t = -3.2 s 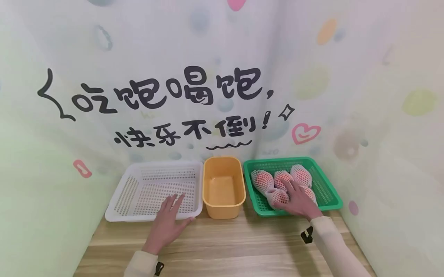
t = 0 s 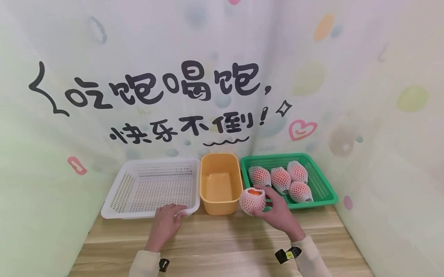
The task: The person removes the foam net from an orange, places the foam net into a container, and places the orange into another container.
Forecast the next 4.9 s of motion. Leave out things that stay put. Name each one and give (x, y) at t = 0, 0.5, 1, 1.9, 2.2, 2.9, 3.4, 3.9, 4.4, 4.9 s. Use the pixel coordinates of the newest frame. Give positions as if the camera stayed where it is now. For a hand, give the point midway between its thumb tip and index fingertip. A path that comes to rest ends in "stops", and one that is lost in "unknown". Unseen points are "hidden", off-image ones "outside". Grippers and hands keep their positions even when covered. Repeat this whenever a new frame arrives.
orange: (253, 200) (241, 213) (233, 227) (225, 235) (224, 236) (223, 239) stops
white foam net: (253, 202) (241, 215) (233, 229) (225, 236) stops
left hand: (186, 210) (192, 209) (206, 221) (221, 231) stops
right hand: (251, 198) (241, 211) (232, 225) (224, 232) stops

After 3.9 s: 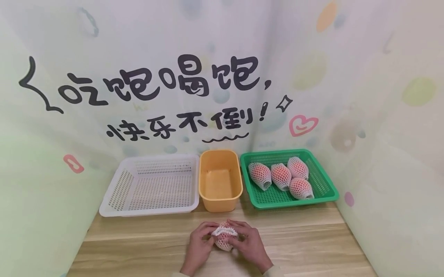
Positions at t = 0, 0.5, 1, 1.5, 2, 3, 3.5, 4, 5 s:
white foam net: (224, 235) (225, 235) (224, 235) (224, 232) (225, 232) (222, 230) (224, 227) (226, 221) (227, 168)
right hand: (225, 232) (226, 231) (225, 231) (227, 225) (226, 227) (226, 223) (227, 223) (231, 218) (231, 165)

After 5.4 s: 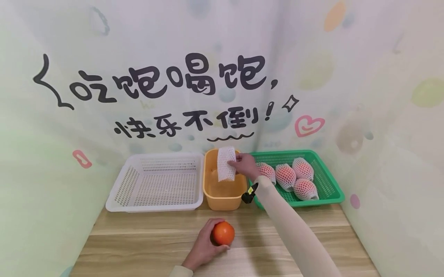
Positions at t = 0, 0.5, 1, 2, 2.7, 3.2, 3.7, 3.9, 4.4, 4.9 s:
orange: (223, 233) (223, 234) (219, 230) (184, 203) (171, 178) (175, 166) (182, 164) (185, 167) (190, 171) (192, 172)
white foam net: (226, 164) (217, 180) stops
left hand: (227, 234) (226, 234) (221, 230) (186, 200) (176, 175) (177, 165) (185, 164) (187, 167) (192, 171) (194, 169)
right hand: (230, 161) (228, 162) (224, 167) (214, 186) (190, 206) stops

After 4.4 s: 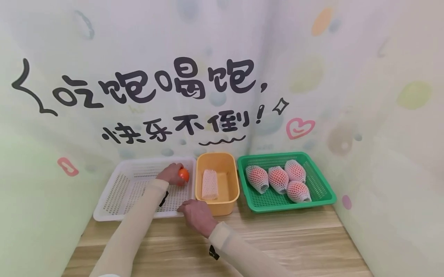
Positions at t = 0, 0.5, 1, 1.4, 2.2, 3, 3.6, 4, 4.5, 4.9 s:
left hand: (184, 176) (186, 174) (185, 171) (184, 172) (180, 168) (177, 174) (188, 203) (188, 211) stops
right hand: (183, 212) (183, 212) (183, 212) (183, 212) (182, 211) (180, 219) (205, 205) (220, 194) (238, 179) (248, 171)

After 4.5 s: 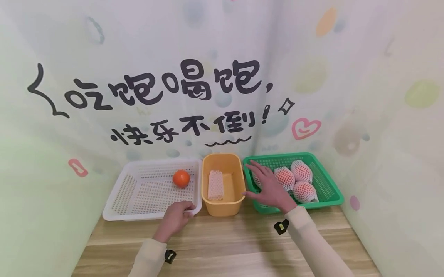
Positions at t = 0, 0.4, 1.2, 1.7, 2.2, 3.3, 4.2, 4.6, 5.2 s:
orange: (261, 177) (261, 177) (262, 177) (261, 177) (261, 176) (262, 172) (257, 172) (251, 179) (236, 202)
white foam net: (260, 178) (260, 178) (262, 179) (260, 178) (260, 178) (261, 173) (256, 173) (250, 181) (235, 204)
left hand: (193, 212) (194, 212) (193, 213) (193, 212) (193, 212) (193, 212) (193, 211) (197, 207) (209, 214)
right hand: (244, 179) (254, 171) (259, 171) (257, 176) (258, 177) (260, 170) (256, 170) (250, 178) (237, 201)

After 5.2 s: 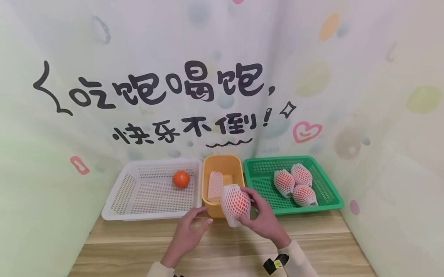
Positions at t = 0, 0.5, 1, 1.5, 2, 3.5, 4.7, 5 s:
orange: (237, 203) (224, 224) (222, 233) (224, 237) (223, 239) (223, 243) stops
white foam net: (236, 205) (223, 226) (222, 234) (224, 239) stops
left hand: (210, 215) (216, 222) (218, 228) (220, 233) stops
right hand: (237, 202) (226, 224) (225, 233) stops

